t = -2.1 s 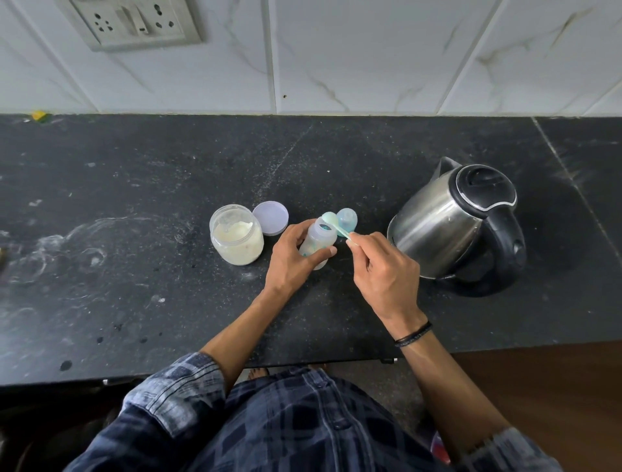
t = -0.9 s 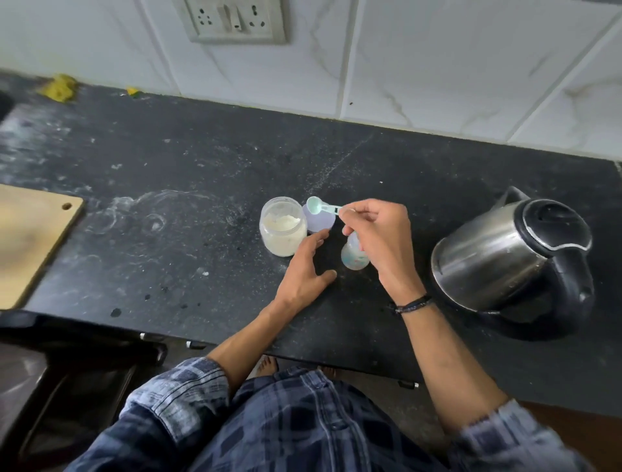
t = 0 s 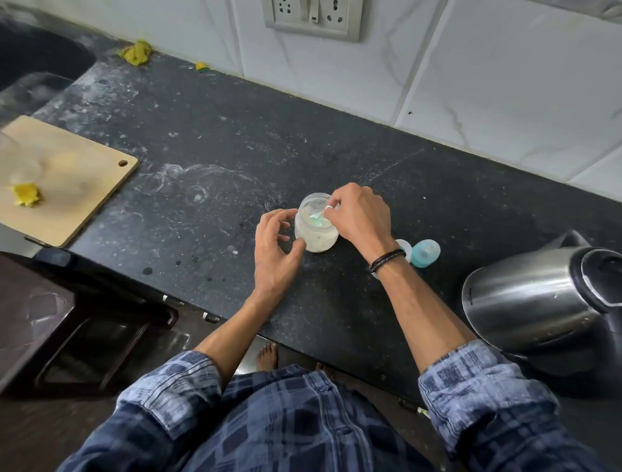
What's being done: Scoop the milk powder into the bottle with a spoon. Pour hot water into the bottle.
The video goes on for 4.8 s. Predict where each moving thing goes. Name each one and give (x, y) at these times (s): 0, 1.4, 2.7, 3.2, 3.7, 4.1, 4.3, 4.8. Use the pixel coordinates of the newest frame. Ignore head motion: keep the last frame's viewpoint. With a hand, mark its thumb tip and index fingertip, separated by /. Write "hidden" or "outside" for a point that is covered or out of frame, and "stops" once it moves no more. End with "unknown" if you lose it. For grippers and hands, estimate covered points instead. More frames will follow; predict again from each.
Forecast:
clear plastic baby bottle: (402, 250) (402, 250) (481, 265) (523, 281) (511, 279) (506, 268) (496, 270) (463, 263)
steel electric kettle with black handle: (549, 297) (549, 297) (549, 297) (555, 302) (551, 301) (538, 305) (544, 319) (505, 336)
left hand: (300, 240)/(299, 214) (329, 232)/(332, 214) (463, 276)/(456, 239) (492, 286)/(485, 248) (479, 283)/(473, 245) (472, 273)/(467, 234) (464, 277)/(459, 238) (431, 277)/(439, 235)
right hand: (330, 208)/(329, 206) (389, 218)/(392, 209) (599, 315)/(593, 307) (588, 337)/outside (586, 322)/(579, 351) (579, 328)/(572, 353) (598, 350)/(600, 379) (569, 371)/(596, 400)

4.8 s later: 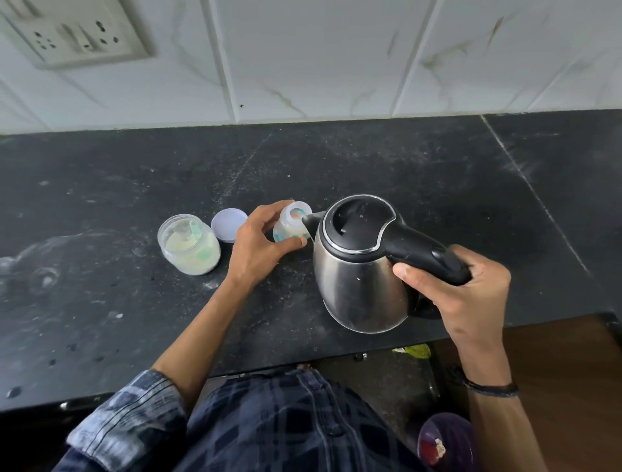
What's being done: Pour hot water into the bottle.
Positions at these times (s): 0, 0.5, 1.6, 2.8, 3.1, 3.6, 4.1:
clear plastic baby bottle: (292, 223) (276, 245) (277, 258) (270, 256) stops
steel electric kettle with black handle: (365, 263) (353, 270) (349, 265) (343, 248) (342, 246) stops
left hand: (305, 243)/(294, 205) (291, 263)/(278, 224) (292, 275)/(278, 240) (284, 273)/(270, 237) stops
right hand: (402, 267)/(428, 278) (380, 262)/(411, 271) (360, 251)/(399, 252) (345, 231)/(387, 227) (341, 230)/(378, 219) stops

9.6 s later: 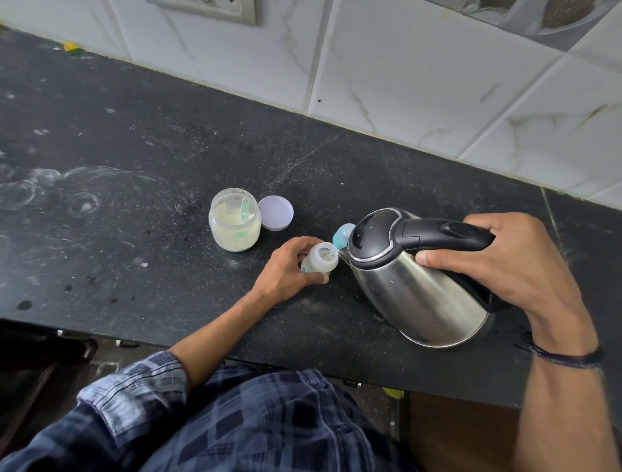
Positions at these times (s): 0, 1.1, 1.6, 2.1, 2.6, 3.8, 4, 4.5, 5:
left hand: (326, 281)/(320, 245) (326, 280)/(320, 245) (326, 281)/(321, 245) (326, 281)/(319, 245) (326, 281)/(320, 245) (327, 279)/(322, 244) (328, 278)/(322, 243) (332, 272)/(326, 238) (338, 262)/(328, 230)
right hand: (416, 256)/(449, 254) (421, 256)/(460, 254) (422, 252)/(461, 249) (422, 251)/(456, 250) (425, 249)/(453, 245) (421, 256)/(457, 256) (429, 254)/(447, 248) (445, 248)/(462, 250) (452, 244)/(469, 243)

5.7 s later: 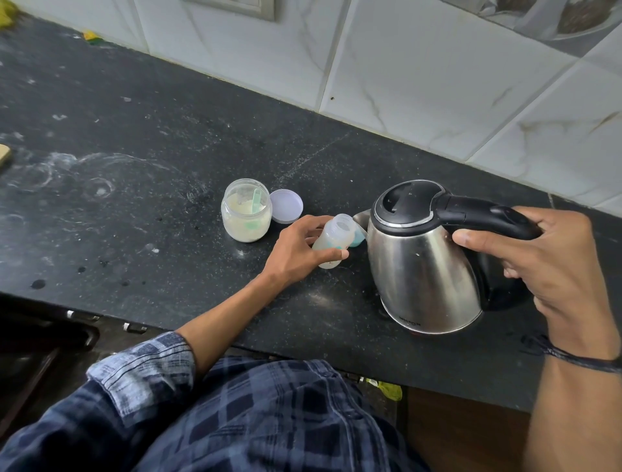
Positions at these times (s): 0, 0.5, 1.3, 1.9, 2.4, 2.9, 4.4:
clear plastic baby bottle: (333, 239) (330, 239) (330, 244) (330, 245) (330, 243) (330, 251) (330, 252)
steel electric kettle with black handle: (424, 257) (423, 262) (426, 264) (424, 263) (415, 264) (434, 245) (441, 247)
left hand: (347, 253)/(338, 221) (344, 256)/(338, 220) (342, 263)/(339, 228) (341, 263)/(338, 228) (341, 260)/(336, 226) (337, 269)/(332, 235) (335, 271)/(333, 236)
right hand: (466, 230)/(479, 233) (451, 237)/(468, 233) (433, 239)/(465, 238) (430, 239)/(464, 239) (452, 239)/(464, 237) (481, 240)/(495, 258) (474, 261)/(481, 280)

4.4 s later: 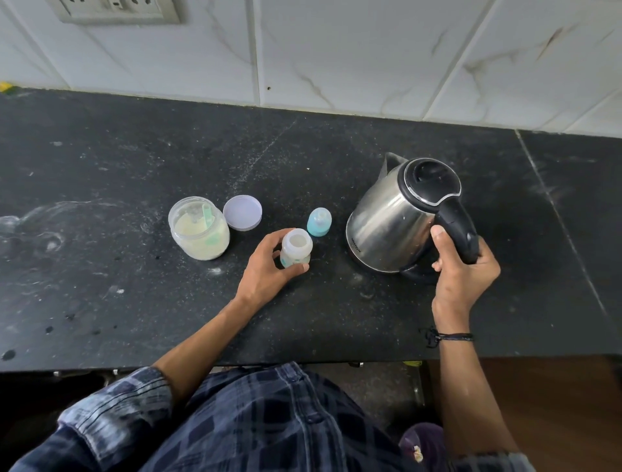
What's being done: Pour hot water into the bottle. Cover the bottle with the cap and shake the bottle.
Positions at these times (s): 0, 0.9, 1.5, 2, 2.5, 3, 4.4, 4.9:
steel electric kettle with black handle: (401, 217) (412, 220) (416, 222) stops
teal bottle cap with clear dome: (319, 222) (319, 222) (319, 222) (319, 222) (319, 222) (318, 222) (296, 239) (295, 237)
right hand: (434, 225)/(445, 242) (435, 232)/(443, 258) (441, 235)/(447, 259) (446, 239)/(459, 258) (374, 247)/(390, 250) (318, 239)/(318, 206) (276, 268)/(304, 212) (278, 258)/(303, 214)

